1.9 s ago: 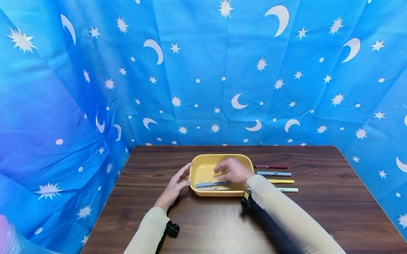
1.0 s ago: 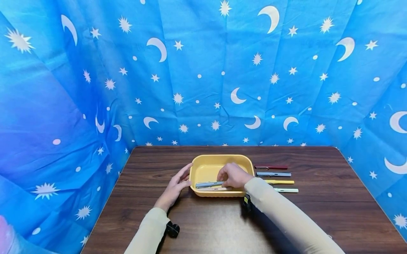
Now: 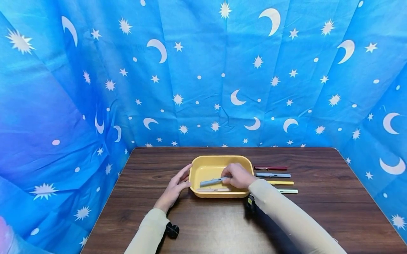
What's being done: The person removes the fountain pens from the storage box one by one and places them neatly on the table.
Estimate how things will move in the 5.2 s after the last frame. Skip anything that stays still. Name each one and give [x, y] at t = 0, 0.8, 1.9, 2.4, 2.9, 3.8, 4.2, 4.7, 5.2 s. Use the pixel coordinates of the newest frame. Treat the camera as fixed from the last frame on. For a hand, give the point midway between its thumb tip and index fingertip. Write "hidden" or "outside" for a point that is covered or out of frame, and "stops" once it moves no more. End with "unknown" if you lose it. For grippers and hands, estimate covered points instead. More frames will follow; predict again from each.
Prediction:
light blue fountain pen: [216, 181] [218, 174] [223, 173] [230, 174] [240, 172] [266, 174] [277, 180] [283, 189] [281, 196]
right hand: [213, 180] [213, 174] [219, 174] [224, 173] [234, 172] [260, 174] [270, 180] [277, 189] [276, 194]

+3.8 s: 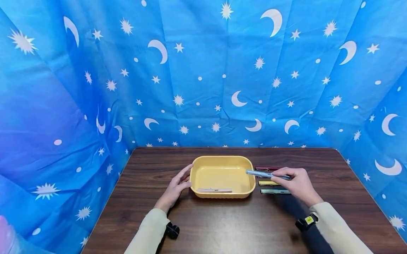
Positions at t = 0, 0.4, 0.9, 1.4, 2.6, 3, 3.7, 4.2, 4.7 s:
light blue fountain pen: [266, 175] [282, 184] [289, 194] [286, 200] [286, 202] [287, 201] [287, 201] [287, 201] [290, 202]
right hand: [261, 175] [271, 181] [277, 190] [277, 195] [277, 200] [277, 199] [276, 199] [276, 196] [272, 188]

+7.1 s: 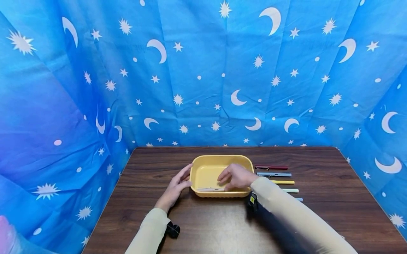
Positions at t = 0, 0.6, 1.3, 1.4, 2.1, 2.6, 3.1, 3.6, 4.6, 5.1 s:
pale pink fountain pen: [214, 189] [214, 189] [214, 187] [214, 186] [214, 180] [214, 181] [216, 175] [223, 173] [241, 168] [256, 166]
right hand: [212, 184] [213, 186] [211, 183] [211, 182] [213, 179] [213, 176] [215, 170] [221, 172] [240, 170] [255, 168]

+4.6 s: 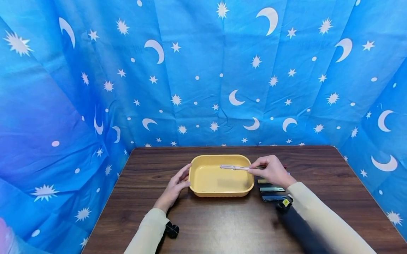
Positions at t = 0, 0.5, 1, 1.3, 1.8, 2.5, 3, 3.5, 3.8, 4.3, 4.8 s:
pale pink fountain pen: [239, 168] [254, 166] [270, 170] [273, 177] [277, 191] [282, 205] [284, 206] stops
right hand: [239, 169] [253, 168] [268, 172] [272, 178] [277, 189] [280, 201] [281, 203] stops

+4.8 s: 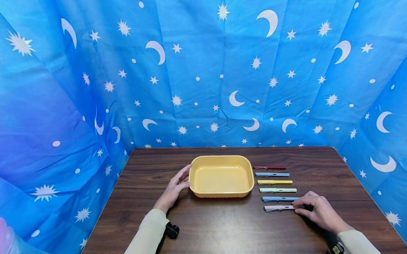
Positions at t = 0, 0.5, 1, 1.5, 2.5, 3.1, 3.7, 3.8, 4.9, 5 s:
right hand: [283, 206] [283, 202] [279, 179] [257, 163] [210, 168] [211, 184] [216, 187] stops

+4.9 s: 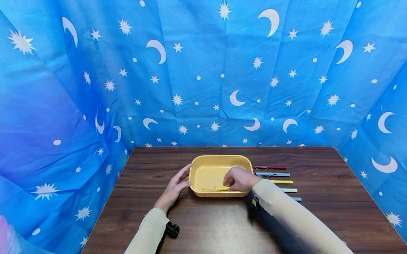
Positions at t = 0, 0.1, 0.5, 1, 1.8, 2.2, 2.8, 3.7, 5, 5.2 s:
yellow fountain pen: [219, 189] [219, 188] [219, 185] [218, 182] [217, 178] [217, 178] [222, 176] [240, 171] [283, 193] [286, 196]
right hand: [218, 186] [217, 186] [218, 184] [218, 181] [215, 176] [215, 176] [218, 173] [237, 170] [279, 192] [283, 195]

